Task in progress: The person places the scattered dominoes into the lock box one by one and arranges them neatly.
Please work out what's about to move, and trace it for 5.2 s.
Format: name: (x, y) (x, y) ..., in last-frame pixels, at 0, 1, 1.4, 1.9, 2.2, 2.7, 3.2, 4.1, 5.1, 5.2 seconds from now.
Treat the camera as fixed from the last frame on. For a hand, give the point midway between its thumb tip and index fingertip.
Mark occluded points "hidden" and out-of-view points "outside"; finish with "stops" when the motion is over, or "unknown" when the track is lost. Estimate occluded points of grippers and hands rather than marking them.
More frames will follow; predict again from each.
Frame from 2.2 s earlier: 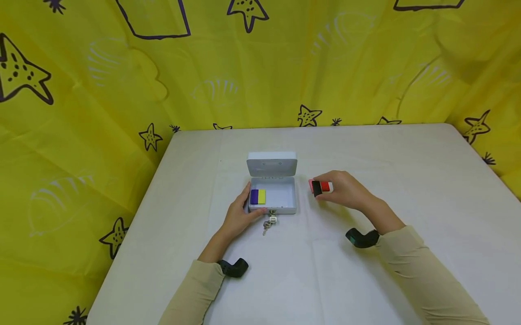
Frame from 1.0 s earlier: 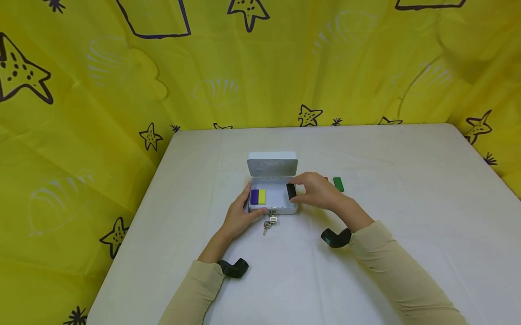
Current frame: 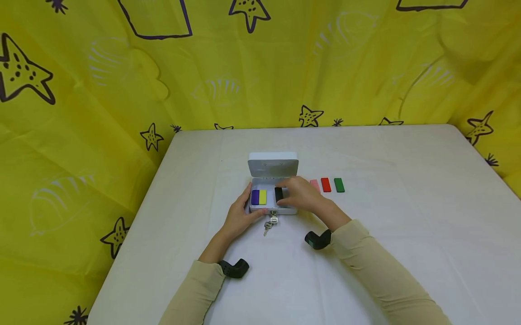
right hand: (279, 197) (273, 199) (271, 199) (271, 198) (270, 199) (270, 198) (273, 196) (294, 190) (308, 189) (310, 189)

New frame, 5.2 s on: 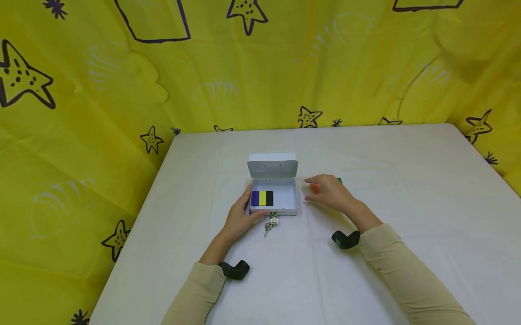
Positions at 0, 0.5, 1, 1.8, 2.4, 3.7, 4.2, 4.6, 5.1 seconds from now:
pink domino: (314, 188) (314, 188) (314, 187) (314, 188) (314, 188) (309, 187) (301, 189) (293, 191) (286, 194)
right hand: (309, 190) (314, 189) (316, 188) (316, 188) (316, 188) (311, 187) (303, 189) (295, 193) (287, 195)

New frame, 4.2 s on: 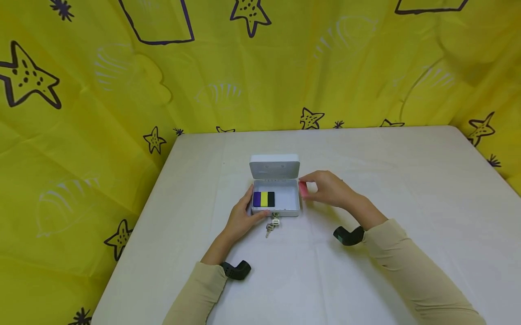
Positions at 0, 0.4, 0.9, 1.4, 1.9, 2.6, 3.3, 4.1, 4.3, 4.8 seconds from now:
pink domino: (303, 190) (295, 192) (288, 195) (284, 197) (281, 198) stops
right hand: (305, 190) (296, 194) (289, 196) (284, 199) (281, 200) stops

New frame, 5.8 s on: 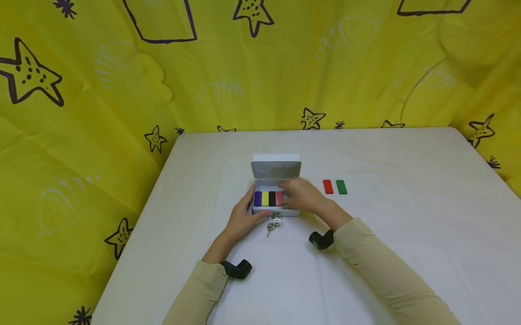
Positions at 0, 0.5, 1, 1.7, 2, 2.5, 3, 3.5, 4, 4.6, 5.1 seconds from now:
right hand: (282, 199) (287, 194) (295, 191) (305, 187) (312, 187) (320, 187) (325, 188) stops

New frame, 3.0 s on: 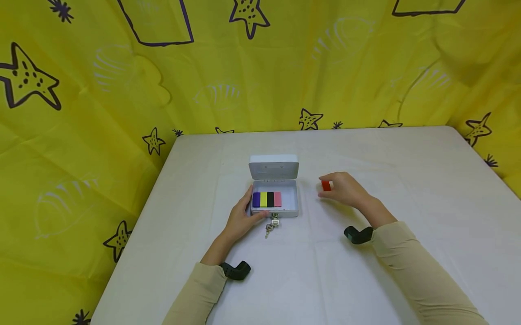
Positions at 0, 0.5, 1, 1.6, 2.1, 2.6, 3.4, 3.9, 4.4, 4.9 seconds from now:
red domino: (326, 186) (326, 186) (326, 186) (325, 186) (326, 186) (326, 186) (325, 186) (323, 186) (319, 188) (312, 190)

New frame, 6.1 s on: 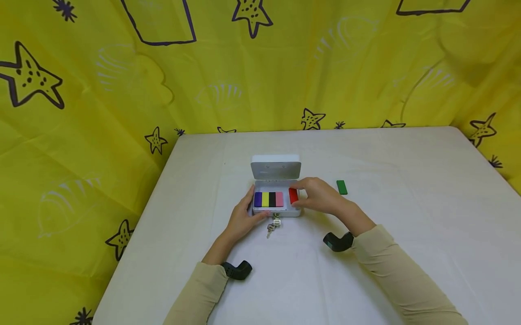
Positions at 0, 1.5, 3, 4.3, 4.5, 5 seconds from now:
right hand: (294, 197) (288, 203) (286, 204) (288, 200) (291, 195) (304, 191)

